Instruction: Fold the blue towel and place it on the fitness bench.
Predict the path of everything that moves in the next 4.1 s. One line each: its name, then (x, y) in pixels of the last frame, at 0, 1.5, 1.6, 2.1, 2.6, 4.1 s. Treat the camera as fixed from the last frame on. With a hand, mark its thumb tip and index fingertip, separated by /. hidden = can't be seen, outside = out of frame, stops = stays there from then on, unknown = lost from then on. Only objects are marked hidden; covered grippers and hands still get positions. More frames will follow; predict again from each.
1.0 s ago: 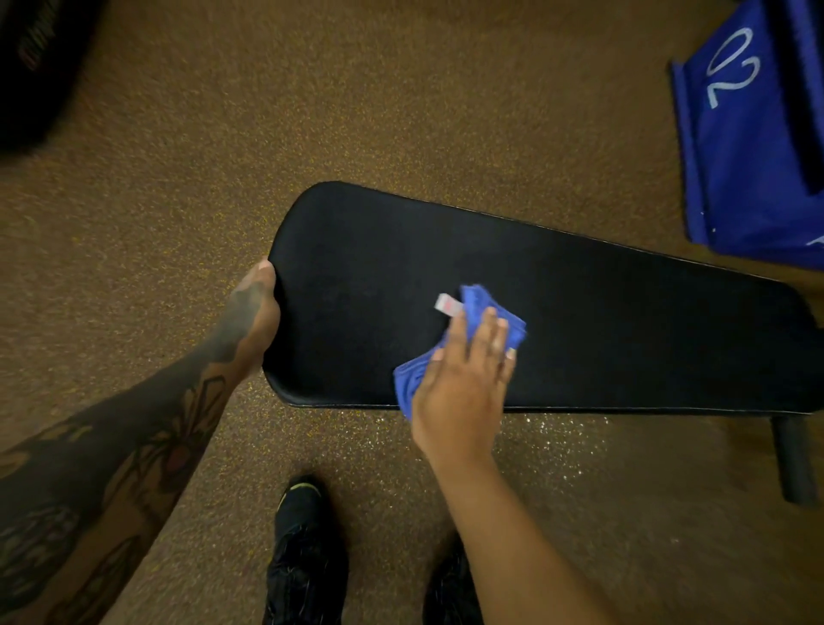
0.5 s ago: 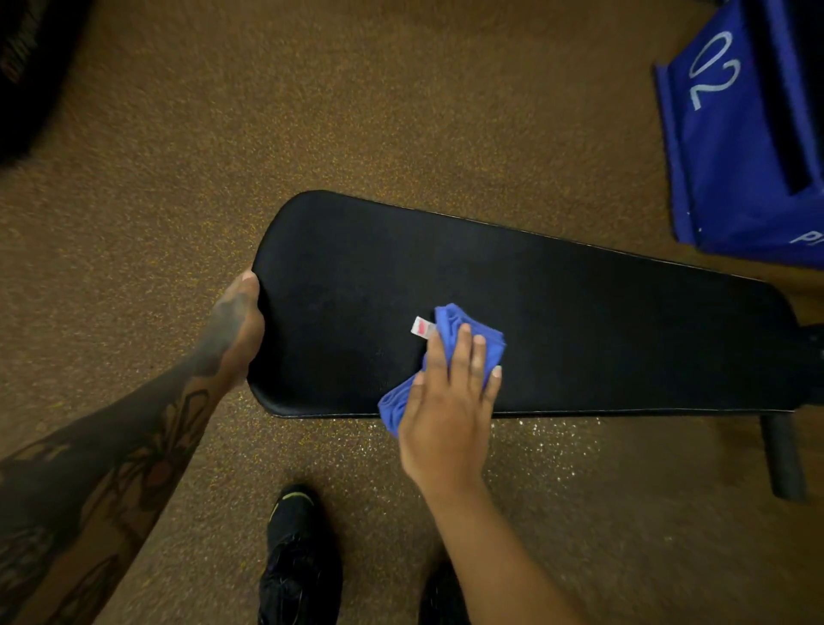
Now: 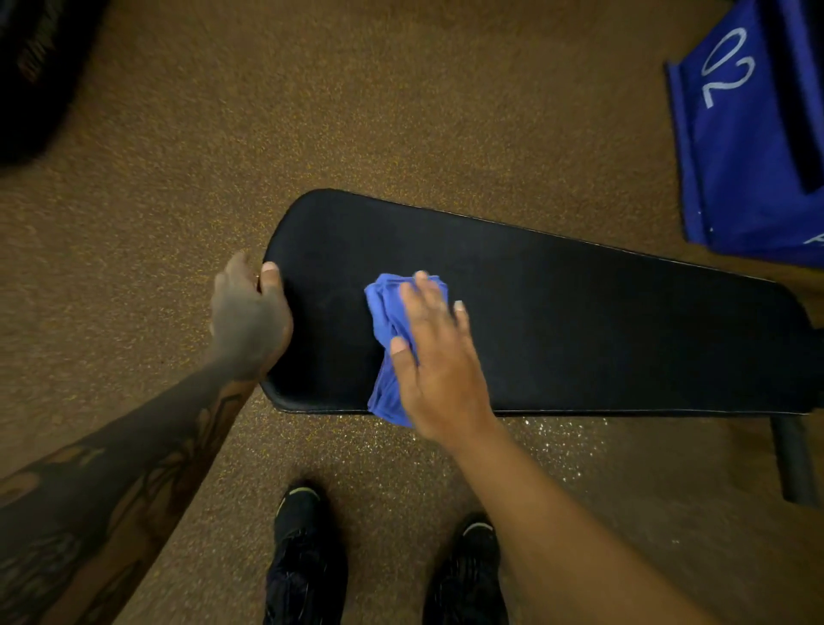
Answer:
blue towel: (403, 341) (364, 271) (363, 268) (403, 230) (676, 182) outside
left hand: (269, 265)/(244, 256) (317, 261)/(323, 254) (327, 277)/(326, 252) (346, 252)/(363, 195) (594, 176)/(648, 112) outside
right hand: (396, 337)/(404, 286) (427, 259)/(407, 261) (408, 274)/(401, 250) (446, 261)/(449, 199) (702, 237)/(741, 166) outside

